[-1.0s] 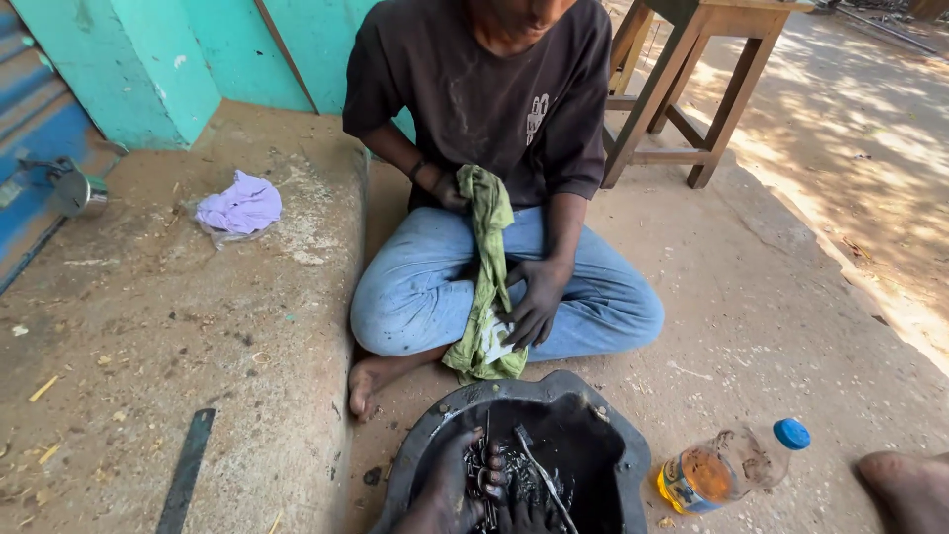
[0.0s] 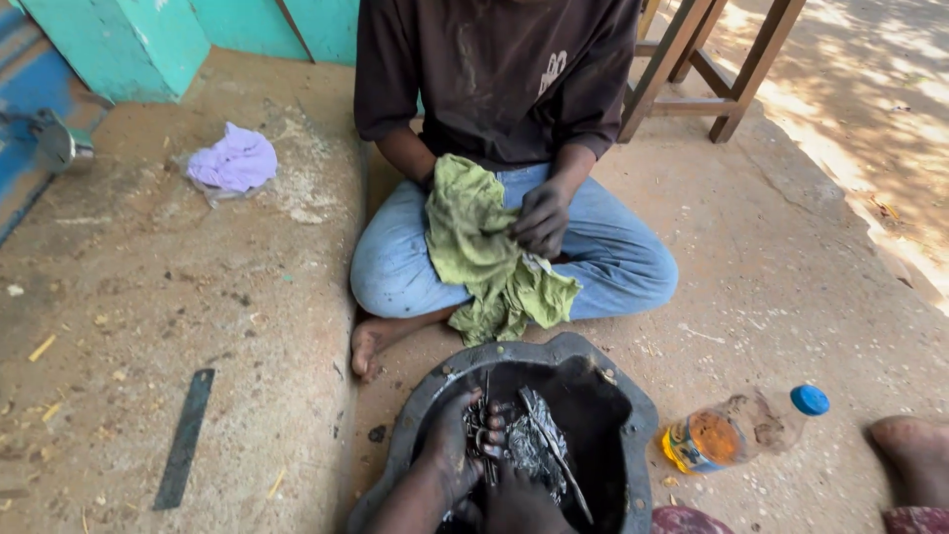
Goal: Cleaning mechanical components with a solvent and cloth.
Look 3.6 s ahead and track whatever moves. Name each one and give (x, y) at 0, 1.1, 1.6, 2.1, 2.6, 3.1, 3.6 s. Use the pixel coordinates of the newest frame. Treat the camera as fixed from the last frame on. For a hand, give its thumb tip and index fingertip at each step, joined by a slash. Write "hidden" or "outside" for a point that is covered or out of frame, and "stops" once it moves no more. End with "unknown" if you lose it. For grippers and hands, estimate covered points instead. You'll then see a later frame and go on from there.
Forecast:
right hand: (470, 518)/(493, 483) outside/(489, 503) unknown

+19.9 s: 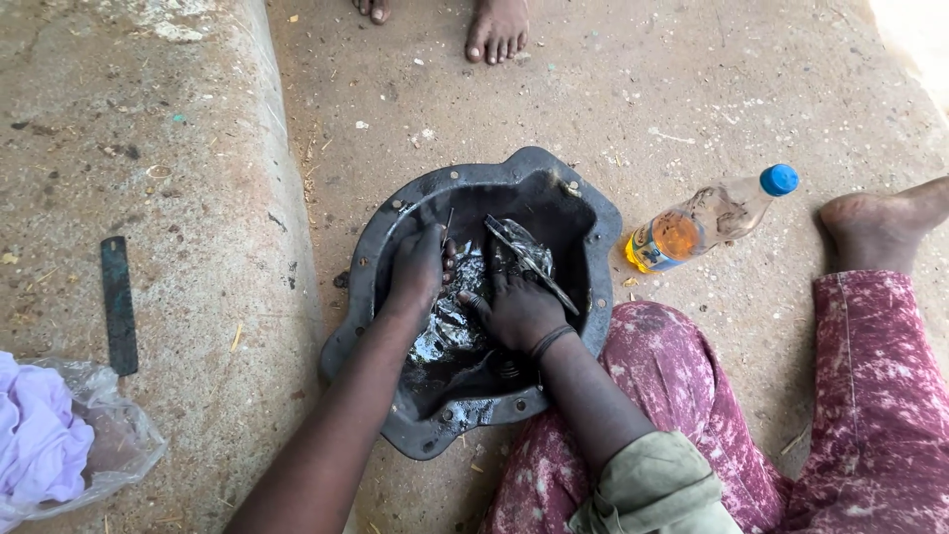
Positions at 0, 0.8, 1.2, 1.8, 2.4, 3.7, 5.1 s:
plastic solvent bottle with blue cap: (704, 223) (704, 223) (704, 223) (704, 223) (704, 223) (625, 205) (617, 224)
left hand: (434, 224)/(452, 250) (436, 224)/(450, 250) (432, 223)/(449, 241) (435, 224)/(448, 231) (437, 225)/(438, 250) (432, 231)/(452, 243) (431, 230)/(454, 236)
right hand: (467, 295)/(500, 261) (428, 342)/(456, 304) (420, 395)/(418, 370) (499, 287)/(494, 273) (710, 248)/(634, 223) (540, 244)/(569, 192) (533, 263)/(543, 211)

